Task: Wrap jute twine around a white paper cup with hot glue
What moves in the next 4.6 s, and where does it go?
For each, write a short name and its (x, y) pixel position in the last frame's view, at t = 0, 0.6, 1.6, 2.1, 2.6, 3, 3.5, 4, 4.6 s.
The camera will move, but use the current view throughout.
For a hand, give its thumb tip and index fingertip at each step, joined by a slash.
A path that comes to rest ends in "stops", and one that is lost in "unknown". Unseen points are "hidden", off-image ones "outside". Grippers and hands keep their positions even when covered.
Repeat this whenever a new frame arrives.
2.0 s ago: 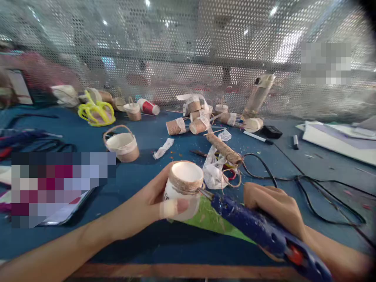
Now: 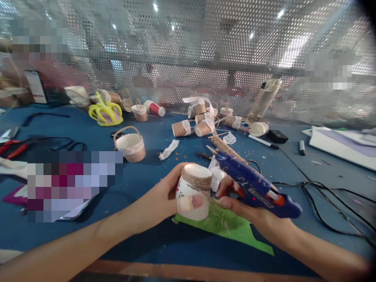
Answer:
white paper cup with twine band: (194, 192) (194, 192) (191, 192) (192, 197) (195, 203) (196, 205) (197, 207) stops
blue hot glue gun: (253, 184) (258, 198) (268, 209) (265, 206) (264, 204) (264, 206) (263, 206) (261, 205) (259, 205)
left hand: (205, 197)/(202, 176) (207, 199)/(204, 175) (206, 195)/(196, 178) (206, 200)/(197, 181) (207, 208)/(199, 183) (206, 212)/(200, 185) (207, 214)/(202, 187) (206, 216)/(203, 186) (207, 217)/(204, 187)
right hand: (218, 202)/(224, 194) (219, 218)/(229, 205) (225, 206)/(240, 205) (225, 202)/(235, 200) (226, 203)/(238, 203) (225, 206)/(239, 206) (226, 204)/(241, 206) (226, 208)/(240, 208) (225, 206)/(234, 201)

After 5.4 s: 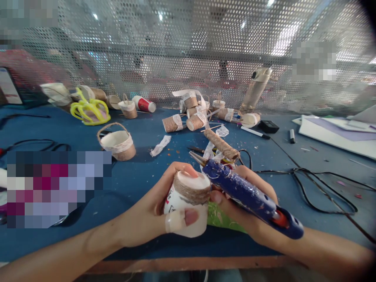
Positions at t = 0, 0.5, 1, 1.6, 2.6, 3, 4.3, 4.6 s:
white paper cup with twine band: (187, 204) (189, 196) (187, 197) (187, 199) (179, 182) (179, 178) (148, 154) (167, 182)
blue hot glue gun: (247, 195) (239, 184) (241, 188) (242, 192) (242, 183) (255, 194) hidden (288, 185)
jute twine strand: (210, 194) (208, 188) (209, 189) (208, 190) (203, 177) (203, 177) (178, 145) (193, 180)
left hand: (195, 213)/(196, 182) (200, 205)/(199, 167) (192, 201)/(195, 167) (196, 211)/(198, 173) (188, 185)/(185, 162) (180, 178)/(186, 162) (140, 152)/(149, 134) (154, 193)/(171, 151)
right hand: (217, 204)/(229, 199) (212, 193)/(217, 182) (214, 194)/(221, 189) (215, 200)/(221, 193) (215, 186)/(219, 183) (220, 197)/(226, 190) unknown

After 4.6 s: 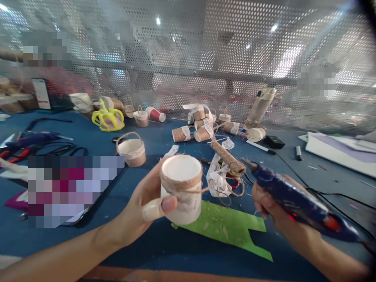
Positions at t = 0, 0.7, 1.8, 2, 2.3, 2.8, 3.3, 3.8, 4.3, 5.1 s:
white paper cup with twine band: (181, 190) (194, 196) (193, 192) (192, 192) (194, 192) (192, 191) (193, 191) (193, 193) (192, 195) (192, 196)
blue hot glue gun: (297, 202) (281, 238) (277, 239) (277, 240) (276, 241) stops
jute twine strand: (204, 190) (210, 203) (210, 200) (210, 200) (210, 199) (209, 199) (208, 198) (208, 201) stops
left hand: (170, 199)/(184, 161) (193, 210)/(199, 171) (195, 205)/(195, 171) (196, 203)/(193, 169) (198, 204)/(193, 170) (196, 204)/(194, 170) (194, 201)/(196, 172) (194, 202)/(199, 174) (192, 201)/(201, 174) (191, 199)/(199, 179)
right hand: (256, 195)/(264, 201) (254, 221)/(270, 235) (255, 225)/(273, 231) (252, 224)/(270, 232) (252, 220)/(272, 232) (252, 220)/(273, 231) (254, 224)/(271, 231) (252, 216)/(271, 235) (252, 216)/(272, 233) (253, 218)/(274, 232)

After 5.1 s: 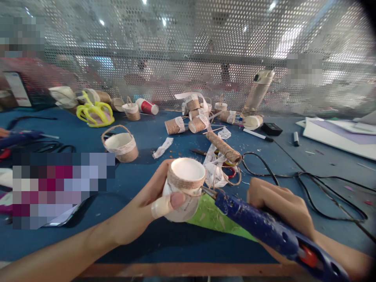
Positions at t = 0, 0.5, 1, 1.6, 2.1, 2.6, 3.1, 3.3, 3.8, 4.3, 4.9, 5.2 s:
white paper cup with twine band: (184, 190) (185, 188) (185, 183) (186, 184) (189, 189) (192, 192) (193, 193) (194, 193) (194, 194) (193, 195) (191, 193) (185, 189)
blue hot glue gun: (271, 231) (270, 231) (280, 199) (244, 180) (255, 179) (252, 174) (251, 175) (250, 175) (249, 178) (245, 176) (239, 177) (249, 179)
jute twine strand: (200, 194) (201, 193) (208, 186) (204, 183) (209, 187) (212, 187) (213, 186) (213, 187) (212, 189) (212, 190) (209, 188) (207, 184)
left hand: (181, 193)/(192, 171) (183, 193)/(191, 169) (183, 187)/(187, 163) (190, 186)/(189, 161) (196, 194)/(189, 168) (197, 198)/(190, 171) (199, 200)/(193, 173) (199, 203)/(193, 174) (199, 204)/(193, 174) (197, 205)/(198, 172) (201, 202)/(199, 167) (190, 190)/(191, 163)
right hand: (248, 207)/(270, 220) (247, 209)/(270, 221) (249, 193)/(262, 201) (211, 196)/(218, 185) (216, 191)/(227, 188) (217, 188)/(225, 186) (215, 188)/(223, 187) (214, 189)/(223, 187) (214, 190)/(227, 188) (213, 190)/(225, 187) (211, 191)/(221, 185) (217, 188)/(222, 182)

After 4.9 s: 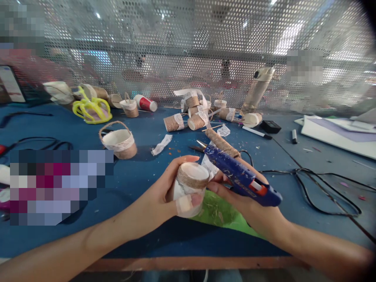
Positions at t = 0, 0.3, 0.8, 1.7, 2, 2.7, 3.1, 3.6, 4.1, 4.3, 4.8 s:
white paper cup with twine band: (190, 190) (184, 186) (177, 181) (176, 183) (178, 180) (177, 179) (180, 180) (176, 180) (178, 182) (176, 182) (181, 184)
blue hot glue gun: (238, 173) (248, 176) (263, 201) (267, 213) (269, 222) (269, 225) (266, 228) (267, 223) (266, 225) (267, 224) (280, 200)
jute twine strand: (208, 184) (207, 180) (203, 180) (195, 185) (196, 183) (194, 183) (197, 185) (193, 185) (193, 187) (193, 186) (202, 185)
left hand: (200, 198)/(198, 164) (189, 186)/(190, 160) (171, 175)/(187, 154) (173, 192)/(186, 159) (175, 192)/(184, 158) (179, 194)/(183, 156) (180, 196)/(187, 163) (172, 193)/(188, 165) (176, 193)/(190, 166) (173, 192)/(189, 166) (181, 192)/(192, 168)
right hand: (210, 187)/(220, 182) (216, 185)/(221, 178) (225, 208)/(229, 196) (243, 220)/(256, 216) (240, 203)/(257, 216) (240, 202)/(264, 215) (241, 202)/(265, 218) (240, 203)/(262, 216) (238, 202)/(263, 215) (240, 204)/(261, 215) (242, 192)/(258, 199)

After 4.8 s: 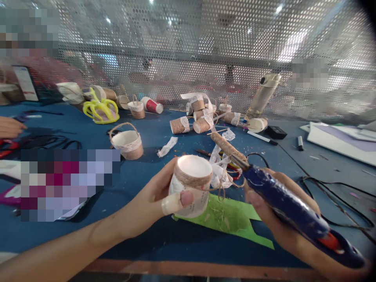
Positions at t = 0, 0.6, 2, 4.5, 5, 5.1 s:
white paper cup with twine band: (190, 186) (200, 189) (205, 193) (185, 192) (184, 190) (186, 187)
blue hot glue gun: (291, 208) (271, 191) (263, 183) hidden (274, 216) (274, 219)
jute twine strand: (211, 189) (223, 195) (225, 193) (207, 187) (204, 184) (205, 185)
left hand: (191, 195)/(201, 171) (206, 197)/(209, 174) (209, 207)/(211, 175) (180, 195)/(199, 172) (176, 193)/(196, 172) (182, 191)/(195, 167)
right hand: (251, 197)/(268, 205) (229, 200)/(242, 194) (227, 197)/(237, 194) unknown

